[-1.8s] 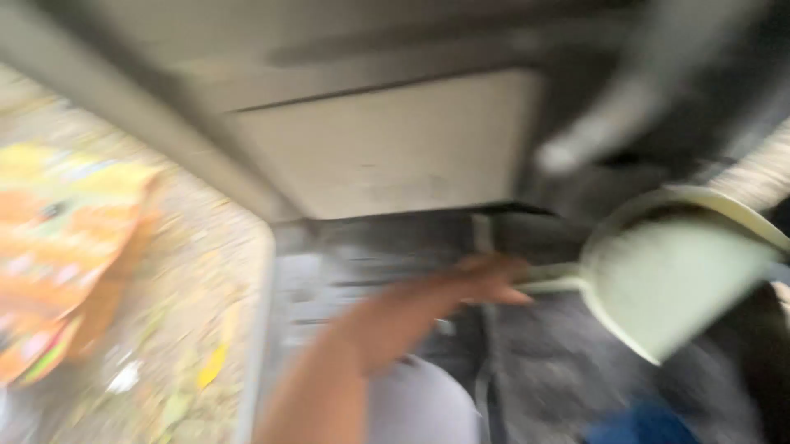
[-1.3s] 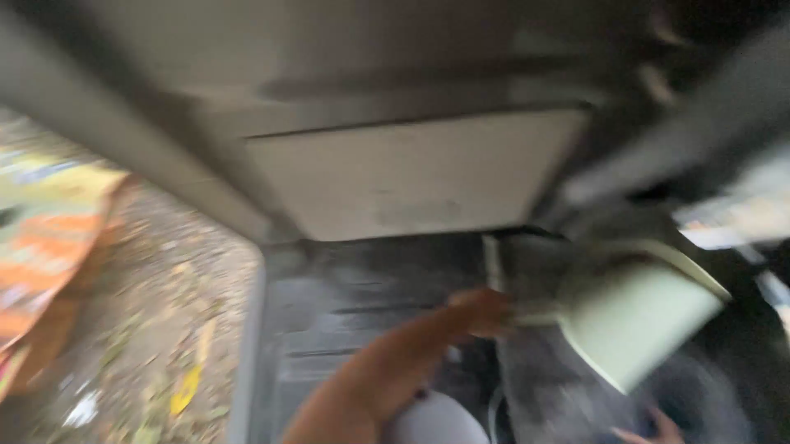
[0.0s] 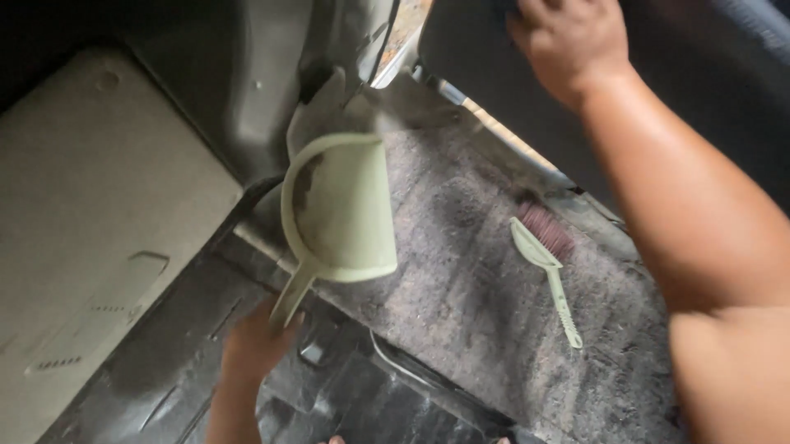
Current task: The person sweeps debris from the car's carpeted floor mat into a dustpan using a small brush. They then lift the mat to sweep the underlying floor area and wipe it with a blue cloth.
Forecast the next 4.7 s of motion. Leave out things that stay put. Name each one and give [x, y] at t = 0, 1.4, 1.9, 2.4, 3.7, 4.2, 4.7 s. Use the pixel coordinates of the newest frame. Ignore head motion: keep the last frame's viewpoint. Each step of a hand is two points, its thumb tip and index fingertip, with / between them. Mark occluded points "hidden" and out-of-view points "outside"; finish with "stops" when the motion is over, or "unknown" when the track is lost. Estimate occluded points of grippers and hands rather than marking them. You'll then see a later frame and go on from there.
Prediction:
pale green dustpan: [338, 212] [348, 202] [342, 215] [348, 217] [338, 271] stops
pale green hand brush: [539, 249] [539, 249] [539, 249] [539, 249] [541, 238] [476, 247] [441, 247]
blue cloth: [509, 12] outside [675, 18] hidden [571, 361] stops
left hand: [299, 316]/[285, 307] [310, 305]/[298, 291] [303, 315]/[289, 305] [312, 307]/[297, 300] [322, 371]/[298, 376] [320, 359]/[287, 360] [310, 354]/[291, 353]
right hand: [514, 35]/[512, 28] [645, 23]/outside [699, 62]/[704, 85] unknown

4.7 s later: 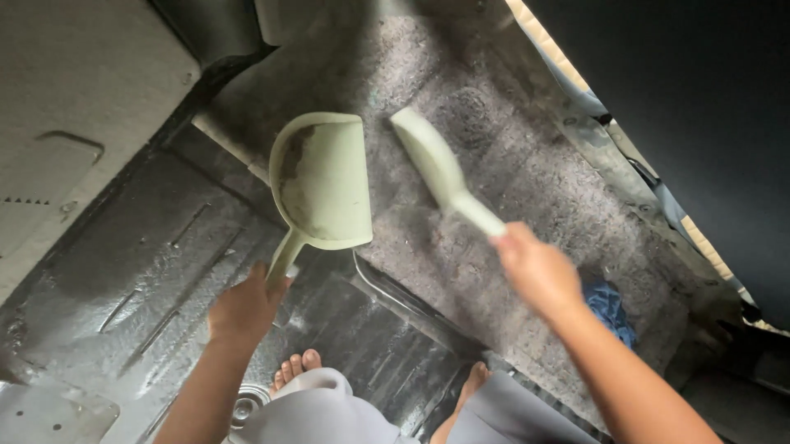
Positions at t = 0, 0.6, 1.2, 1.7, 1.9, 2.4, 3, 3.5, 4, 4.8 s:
pale green dustpan: [321, 184] [320, 186] [319, 186] [317, 187] [315, 187] [309, 204] [303, 210] stops
pale green hand brush: [442, 173] [443, 154] [478, 123] [443, 167] [474, 174] [542, 192] [560, 223] [519, 217] [444, 234] [516, 189]
left hand: [283, 279]/[262, 275] [292, 279]/[272, 278] [295, 278]/[274, 279] [291, 274]/[272, 276] [291, 277]/[272, 277] [277, 297]/[261, 295] [270, 303]/[256, 312] [272, 303]/[255, 301] [270, 307]/[257, 313] [281, 312]/[266, 307]
right hand: [505, 238]/[505, 239] [483, 238]/[490, 248] [501, 216]/[512, 227] [478, 250]/[488, 262] [485, 246]/[494, 258] [531, 276]/[545, 281] [538, 297]/[543, 308] [510, 309]/[516, 321] [453, 329]/[459, 338] [485, 285]/[492, 295]

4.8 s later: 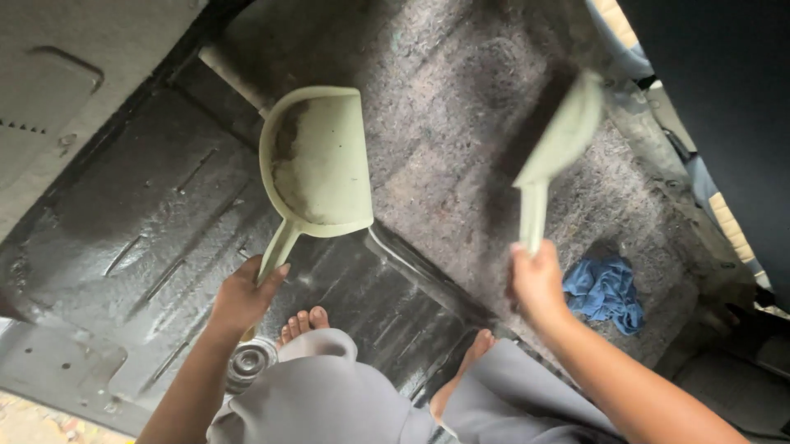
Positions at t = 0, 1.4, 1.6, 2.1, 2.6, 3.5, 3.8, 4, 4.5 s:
pale green dustpan: [315, 165] [201, 171] [207, 192] [175, 195] [178, 191] [153, 213] stops
pale green hand brush: [553, 146] [290, 115] [339, 24] [312, 88] [285, 127] [231, 199] [189, 198] stops
blue cloth: [604, 292] [604, 292] [604, 292] [604, 292] [604, 292] [604, 292] [604, 292] [604, 292] [593, 276]
left hand: [291, 266]/[275, 261] [233, 288]/[232, 303] [239, 301]/[238, 314] [205, 307]/[204, 319] [212, 299]/[201, 311] [135, 245]/[91, 235] [317, 191]/[332, 178] [396, 219]/[406, 214] [427, 239]/[453, 234]
right hand: [503, 250]/[509, 261] [373, 186]/[387, 177] [389, 135]/[403, 133] [360, 194]/[376, 194] [345, 206]/[357, 204] [301, 268]/[306, 246] [450, 246]/[452, 243] [625, 270]/[639, 264] [574, 274]/[596, 268]

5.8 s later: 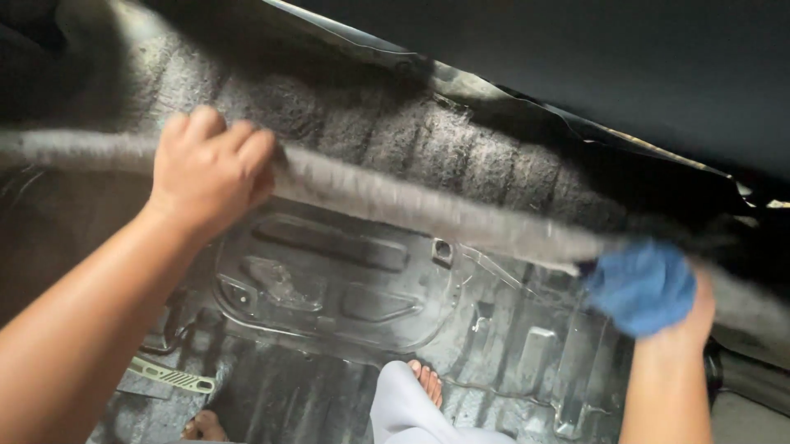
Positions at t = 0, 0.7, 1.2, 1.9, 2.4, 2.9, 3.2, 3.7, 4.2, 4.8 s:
blue cloth: [639, 286] [608, 157] [591, 155] [547, 240] [538, 252] [655, 247] [638, 253] [634, 217] [496, 208] [496, 211]
gray felt floor mat: [383, 185] [412, 145] [374, 134] [445, 153] [465, 150] [483, 150] [472, 156] [453, 143] [367, 123] [352, 118]
left hand: [257, 165]/[248, 162] [299, 55]/[304, 26] [285, 187]/[235, 137] [263, 151]/[231, 104] [334, 190]/[338, 105] [351, 181]/[339, 95] [334, 185]/[333, 100] [320, 186]/[321, 123] [194, 142]/[144, 54] [177, 70]/outside
right hand: [641, 272]/[593, 283] [596, 129]/[593, 149] [553, 131]/[579, 122] [558, 255]/[610, 223] [566, 237]/[593, 230] [695, 226]/[773, 212] [671, 216]/[710, 204] [574, 212]/[610, 168] [473, 210]/[492, 162] [474, 210]/[493, 167]

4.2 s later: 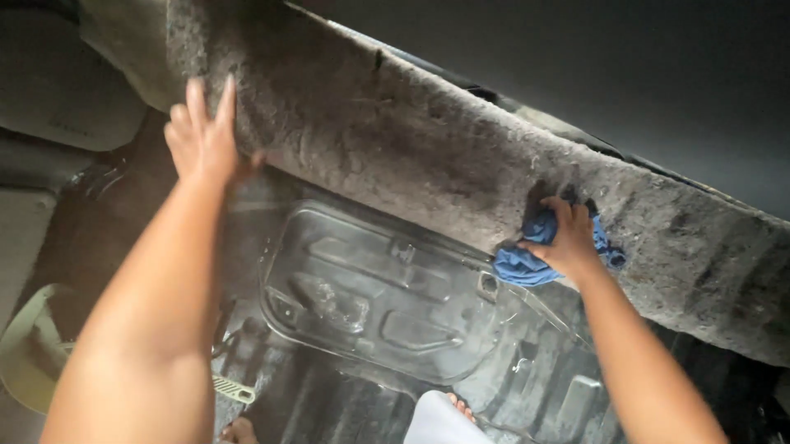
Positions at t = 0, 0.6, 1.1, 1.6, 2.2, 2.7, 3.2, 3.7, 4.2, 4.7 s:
pale green dustpan: [35, 352] [35, 352] [35, 352] [35, 352] [35, 352] [35, 352] [35, 352] [35, 352] [126, 323] [194, 254]
pale green hand brush: [230, 390] [230, 390] [230, 390] [230, 390] [230, 390] [160, 320] [207, 105] [199, 69] [316, 105] [296, 128]
blue cloth: [546, 247] [543, 248] [541, 249] [451, 255] outside outside outside outside stops
gray felt floor mat: [426, 154] [379, 131] [378, 132] [231, 220] stops
left hand: [262, 160]/[231, 80] [255, 92]/outside [256, 95]/[216, 17] [232, 284]/[222, 240] outside outside outside outside [164, 430]/[154, 437] [167, 384]/[162, 367]
right hand: [521, 246]/[545, 200] [521, 245]/[545, 203] [520, 243]/[544, 205] [445, 268]/[463, 226] [17, 293]/[7, 259] [219, 369]/[223, 353] [291, 205]/[283, 162] [275, 164]/[269, 111] [361, 204]/[365, 155] [337, 209]/[349, 186]

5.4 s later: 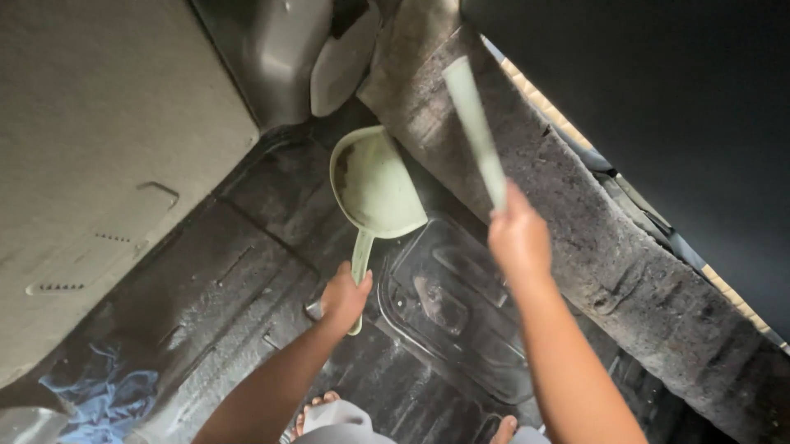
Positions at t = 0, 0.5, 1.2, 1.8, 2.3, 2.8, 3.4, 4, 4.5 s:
pale green dustpan: [374, 186] [357, 185] [352, 169] [355, 166] [378, 191] [397, 211] [399, 212] [397, 212] [410, 228]
pale green hand brush: [474, 126] [474, 113] [375, 142] [396, 152] [477, 169] [559, 174] [538, 184] [460, 196] [453, 215]
left hand: [369, 273]/[352, 276] [367, 275]/[350, 283] [369, 251]/[350, 264] [365, 259]/[344, 257] [372, 289]/[355, 285] [387, 304]/[369, 301] [396, 307]/[376, 304] [386, 307]/[368, 299] [384, 316]/[369, 313]
right hand: [497, 216]/[504, 189] [495, 208]/[502, 177] [421, 217]/[417, 183] [439, 214]/[440, 189] [515, 259]/[516, 229] [558, 257]/[567, 234] [532, 269]/[541, 244] [483, 276]/[489, 247] [493, 301]/[493, 259]

